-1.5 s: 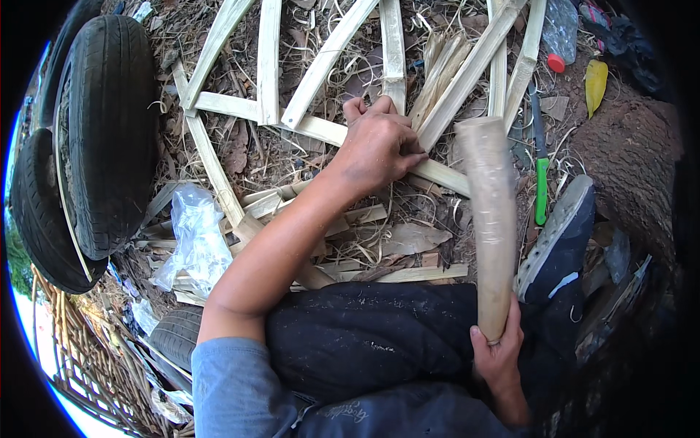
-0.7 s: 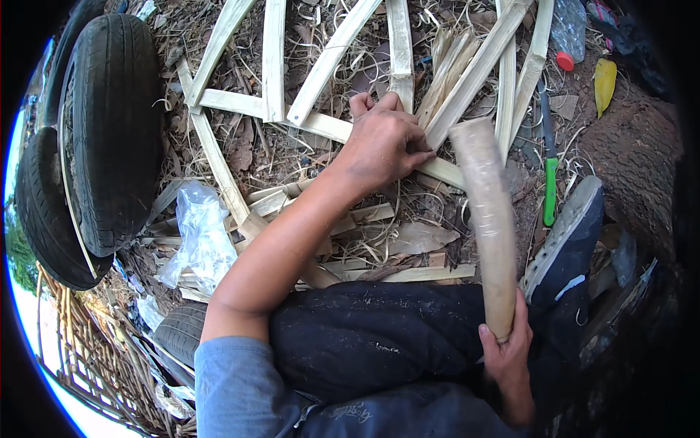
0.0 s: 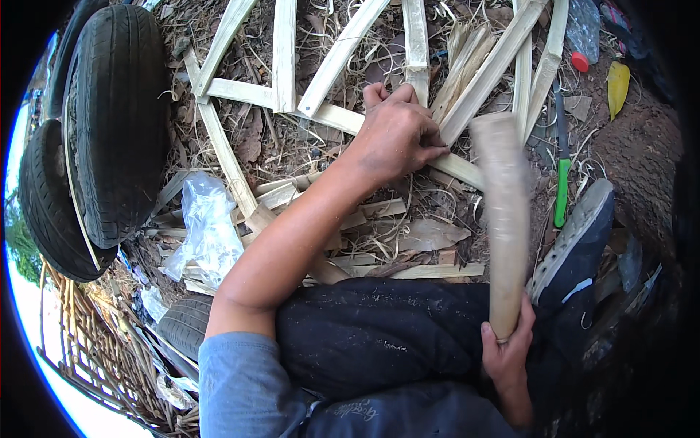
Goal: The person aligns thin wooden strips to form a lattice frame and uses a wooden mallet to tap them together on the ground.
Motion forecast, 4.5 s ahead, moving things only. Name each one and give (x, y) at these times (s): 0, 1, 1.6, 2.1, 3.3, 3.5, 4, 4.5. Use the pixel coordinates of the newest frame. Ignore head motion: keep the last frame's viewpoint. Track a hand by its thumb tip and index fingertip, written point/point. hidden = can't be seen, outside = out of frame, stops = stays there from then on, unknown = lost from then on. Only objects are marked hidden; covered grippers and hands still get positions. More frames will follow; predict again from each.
wooden stick mallet: (507, 230) (572, 228) (487, 229) (505, 230) (497, 232) (557, 230) (506, 223) (493, 233)
right hand: (487, 326)/(523, 289) (495, 332)/(528, 298) (488, 332)/(524, 302) (491, 332)/(526, 305) (494, 329)/(528, 303) (495, 335)/(537, 311) (491, 322)/(523, 291) (489, 335)/(521, 304)

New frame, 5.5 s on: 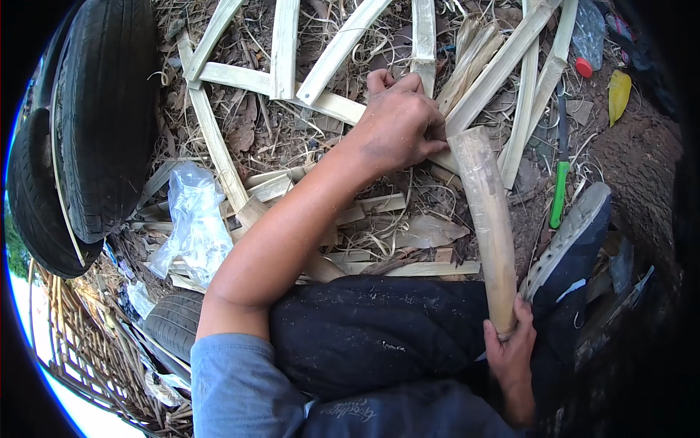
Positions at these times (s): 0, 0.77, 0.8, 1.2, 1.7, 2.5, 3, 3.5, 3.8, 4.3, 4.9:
wooden stick mallet: (493, 232) (523, 229) (493, 232) (492, 232) (542, 229) (522, 227) (564, 226) (513, 231) (561, 219) (527, 194) (490, 105)
left hand: (441, 152)/(429, 142) (442, 147)/(437, 136) (441, 150)/(435, 139) (441, 152)/(432, 141) (440, 151)/(435, 138) (442, 148)/(435, 136) (445, 149)/(435, 137) (448, 156)/(438, 140) (445, 152)/(436, 138) (437, 153)/(438, 144) (429, 141)/(425, 130)
right hand: (494, 328)/(526, 302) (491, 339)/(528, 310) (488, 338)/(521, 306) (494, 330)/(528, 303) (499, 335)/(537, 315) (508, 334)/(549, 308) (508, 334)/(543, 310) (505, 334)/(539, 310) (507, 321)/(541, 297) (489, 283)/(525, 240) (466, 144)/(480, 105)

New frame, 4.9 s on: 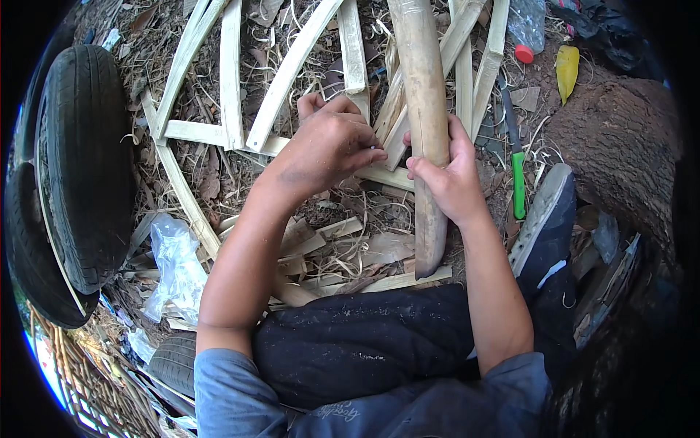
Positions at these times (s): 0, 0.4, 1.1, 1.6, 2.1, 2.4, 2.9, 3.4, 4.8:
wooden stick mallet: (428, 115) (418, 123) (416, 126) (423, 132) (422, 135) (420, 137) (427, 138) (563, 205) (486, 223)
left hand: (374, 162)/(369, 152) (379, 160)/(373, 149) (374, 166)/(372, 154) (384, 172)/(382, 159) (369, 165)/(378, 151) (371, 163)/(376, 151) (377, 164)/(384, 152) (378, 166)/(385, 153) (381, 170)/(384, 155)
right hand: (409, 158)/(420, 117) (394, 154)/(414, 118) (389, 148)/(417, 113) (396, 154)/(422, 118) (389, 153)/(423, 115) (387, 152)/(423, 115) (394, 151)/(431, 115) (522, 270)/(565, 224) (481, 319)/(508, 283)

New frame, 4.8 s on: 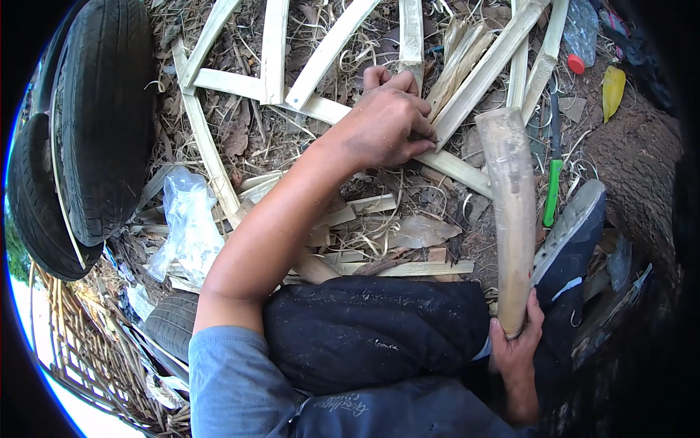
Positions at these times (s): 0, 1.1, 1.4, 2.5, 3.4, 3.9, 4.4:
wooden stick mallet: (515, 224) (552, 218) (510, 225) (546, 214) (573, 209) (523, 208) (503, 227)
left hand: (422, 151)/(427, 136) (429, 152)/(431, 140) (429, 151)/(431, 138) (428, 148)/(432, 138) (427, 146)/(430, 136) (439, 150)/(433, 139) (437, 153)/(430, 144)
right hand: (493, 321)/(527, 289) (507, 333)/(538, 290) (507, 331)/(543, 295) (512, 331)/(544, 286) (519, 327)/(560, 286) (499, 320)/(539, 275) (496, 326)/(530, 288)

